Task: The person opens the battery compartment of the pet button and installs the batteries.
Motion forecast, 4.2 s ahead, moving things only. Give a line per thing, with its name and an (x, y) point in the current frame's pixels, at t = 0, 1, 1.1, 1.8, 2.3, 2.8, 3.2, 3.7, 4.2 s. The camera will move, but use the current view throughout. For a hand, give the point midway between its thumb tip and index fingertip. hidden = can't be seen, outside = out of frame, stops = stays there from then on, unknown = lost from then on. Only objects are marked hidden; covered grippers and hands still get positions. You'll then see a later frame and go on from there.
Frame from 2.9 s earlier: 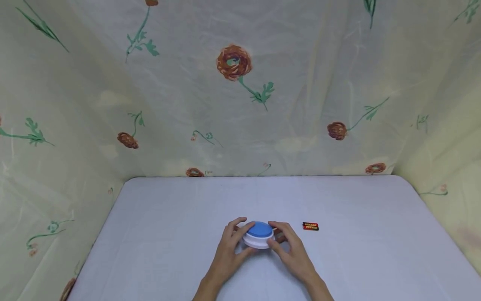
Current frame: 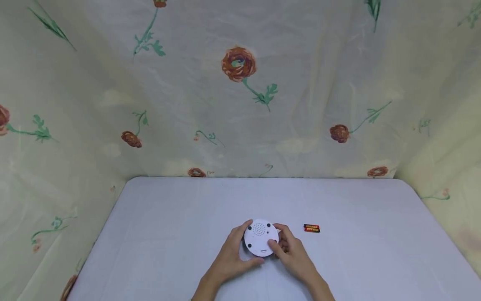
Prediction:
right hand: (276, 227) (272, 232) (272, 232) (270, 235) (270, 236) (270, 237) stops

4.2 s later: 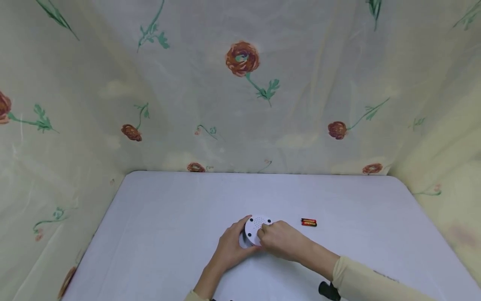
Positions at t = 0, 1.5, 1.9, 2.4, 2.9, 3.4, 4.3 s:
white battery cover: (257, 237) (259, 236) (258, 237) (258, 237) (257, 236) (262, 239) (270, 275)
right hand: (270, 234) (271, 233) (270, 235) (270, 235) (271, 235) (276, 240) (283, 271)

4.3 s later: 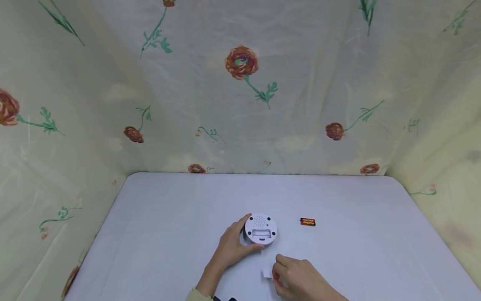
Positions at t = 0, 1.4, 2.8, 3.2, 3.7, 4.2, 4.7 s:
white battery cover: (269, 273) (275, 282) stops
red and black battery: (308, 223) (308, 223) (306, 221) (306, 218) (301, 217) (287, 222) (280, 227)
right hand: (283, 269) (312, 215) (312, 217) (313, 214) (308, 213) (296, 217) (289, 221)

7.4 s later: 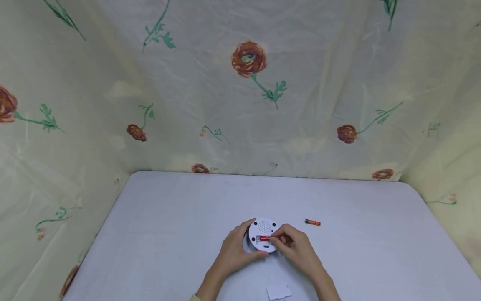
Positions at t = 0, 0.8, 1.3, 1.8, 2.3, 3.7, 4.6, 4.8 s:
right hand: (278, 233) (279, 233) (279, 233) (279, 233) (278, 234) (279, 232) (310, 214) (311, 216)

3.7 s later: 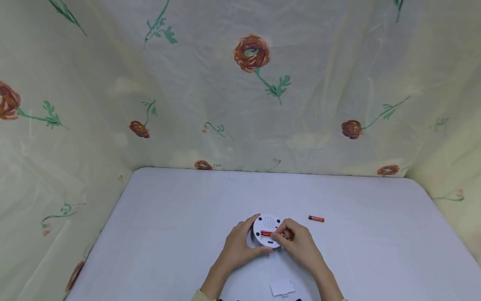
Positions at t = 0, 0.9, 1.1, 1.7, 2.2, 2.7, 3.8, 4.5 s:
red and black battery: (316, 218) (316, 218) (313, 218) (313, 223) (306, 219) (299, 220) (278, 228) (270, 236)
right hand: (282, 228) (314, 211) (314, 213) (311, 216) (305, 213) (298, 214) (279, 224) (271, 230)

